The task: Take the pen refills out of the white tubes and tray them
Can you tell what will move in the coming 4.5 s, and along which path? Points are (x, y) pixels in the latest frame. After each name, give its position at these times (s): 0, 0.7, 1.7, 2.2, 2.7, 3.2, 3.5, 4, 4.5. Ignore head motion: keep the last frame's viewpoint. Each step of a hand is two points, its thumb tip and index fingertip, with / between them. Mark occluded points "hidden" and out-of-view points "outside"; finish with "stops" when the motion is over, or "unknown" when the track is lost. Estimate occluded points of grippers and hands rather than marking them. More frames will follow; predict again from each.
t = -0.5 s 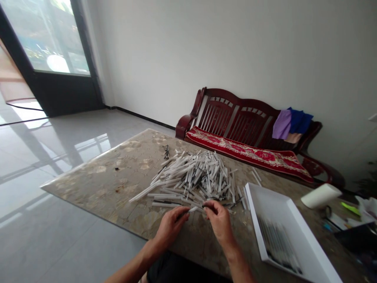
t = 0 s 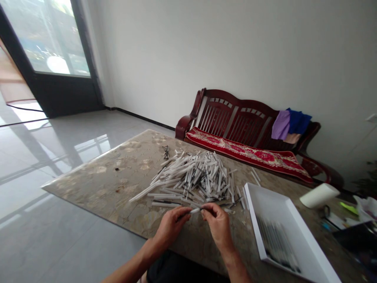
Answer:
translucent white pen barrel: (191, 212) (193, 214) (200, 221) (200, 224) (200, 227) (222, 240) (236, 247) (254, 241) (214, 226)
left hand: (190, 215)/(195, 213) (191, 216)/(196, 215) (195, 222)/(201, 224) (196, 224)/(200, 227) (195, 226)/(197, 232) (203, 239)/(202, 246) (212, 217)/(212, 225) (217, 215)/(219, 217) (202, 220)/(199, 218)
right hand: (202, 210)/(201, 208) (204, 211)/(202, 210) (208, 215)/(208, 224) (207, 219)/(205, 231) (204, 222)/(205, 238) (207, 243)/(203, 243) (244, 258)/(239, 261) (258, 252)/(252, 248) (226, 237)/(219, 229)

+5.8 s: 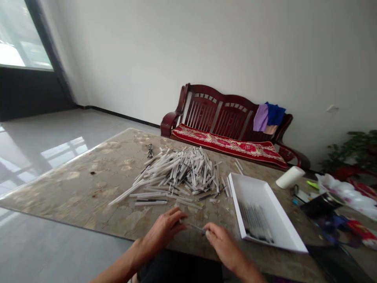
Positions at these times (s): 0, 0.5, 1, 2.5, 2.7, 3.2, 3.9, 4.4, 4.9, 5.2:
translucent white pen barrel: (196, 228) (271, 222) hidden hidden hidden hidden hidden hidden hidden hidden
translucent white pen barrel: hidden hidden hidden (175, 203) (175, 203) (174, 206) (177, 218) (154, 210) stops
left hand: (182, 221)/(187, 217) (170, 204)/(172, 207) (170, 205)/(172, 210) (172, 207)/(178, 204) (173, 208)/(178, 204) (171, 211)/(177, 207) (172, 223)/(179, 218) (151, 217)/(158, 211) stops
right hand: (209, 229)/(203, 232) (275, 226)/(272, 226) (229, 195)/(228, 195) (209, 196)/(206, 199) (209, 194)/(206, 197) (200, 198)/(196, 197) (188, 217)/(177, 214) (194, 188)/(190, 189) (198, 189)/(194, 191) (200, 190)/(196, 192)

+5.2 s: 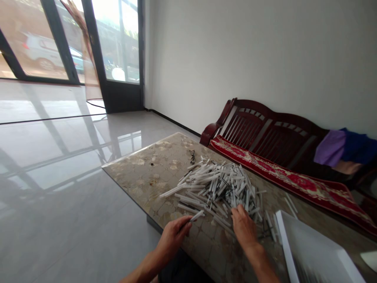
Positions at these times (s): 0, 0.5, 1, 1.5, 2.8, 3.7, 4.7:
translucent white pen barrel: (194, 218) (199, 220) (204, 225) (207, 227) (216, 239) (214, 240) (218, 253)
small pen tip: hidden (226, 208) (217, 217) (217, 224) hidden hidden hidden
left hand: (191, 223)/(196, 221) (195, 226)/(200, 223) (199, 230)/(205, 226) (200, 232)/(206, 231) (207, 240)/(213, 243) (206, 242)/(210, 246) (209, 253)/(206, 257)
right hand: (238, 215)/(232, 215) (226, 210)/(225, 210) (217, 217)/(219, 216) (218, 226)/(216, 224) (228, 234)/(228, 249) (225, 240)/(223, 250) unknown

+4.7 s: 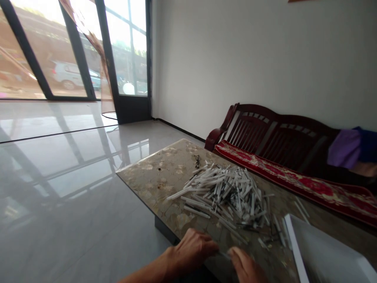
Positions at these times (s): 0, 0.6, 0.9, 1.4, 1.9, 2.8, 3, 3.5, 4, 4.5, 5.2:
translucent white pen barrel: (223, 254) outside outside hidden hidden hidden hidden hidden hidden hidden hidden
translucent white pen barrel: hidden hidden hidden hidden hidden (219, 228) (214, 233) (211, 222) (207, 219) (205, 219) (209, 218)
left hand: (214, 254)/(211, 258) (207, 223)/(208, 228) (208, 227)/(208, 232) (209, 227)/(208, 235) (210, 228)/(207, 237) (222, 229)/(223, 231) (213, 218)/(214, 225) (210, 215)/(208, 217) (202, 215)/(204, 215) (201, 216)/(203, 215) (209, 212)/(207, 215)

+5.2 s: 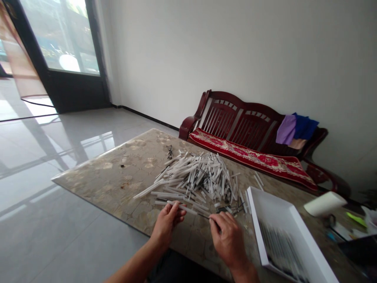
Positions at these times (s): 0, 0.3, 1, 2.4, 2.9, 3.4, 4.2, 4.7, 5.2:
translucent white pen barrel: (183, 208) (191, 202) (193, 200) (195, 202) (196, 202) (197, 205) (198, 206) stops
thin black pen refill: (204, 215) (203, 207) hidden hidden hidden hidden hidden hidden hidden
small pen tip: hidden hidden hidden (215, 204) (207, 206) (208, 208) hidden hidden hidden
left hand: (182, 202)/(180, 205) (193, 201)/(188, 202) (195, 199)/(191, 198) (196, 199)/(192, 199) (196, 200)/(192, 200) (196, 202)/(193, 202) (200, 205)/(196, 206) stops
right hand: (212, 218)/(209, 221) (210, 211)/(205, 208) (229, 201)/(226, 202) (216, 204)/(215, 204) (207, 209)/(206, 207) (209, 209)/(207, 207) (210, 207)/(209, 216) (210, 211)/(206, 224) (207, 214)/(205, 222)

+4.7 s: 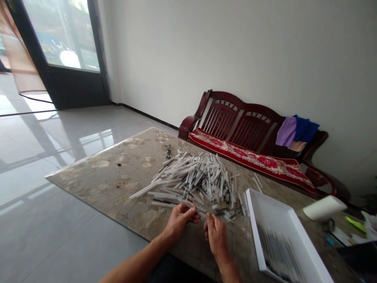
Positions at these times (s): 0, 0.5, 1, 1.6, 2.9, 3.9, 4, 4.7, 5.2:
translucent white pen barrel: (194, 210) (195, 210) (194, 209) (190, 207) (199, 215) (282, 248) (289, 251) (297, 260) hidden
left hand: (198, 208)/(194, 209) (198, 209)/(195, 210) (198, 208)/(195, 210) (190, 210)/(189, 219) (191, 217)/(191, 222) (186, 212)/(190, 214) (185, 212)/(188, 215) (186, 216)/(189, 220) (186, 216)/(188, 221)
right hand: (208, 213)/(204, 227) (205, 216)/(202, 224) (207, 212)/(201, 230) (217, 206)/(213, 208) (208, 209)/(209, 213) unknown

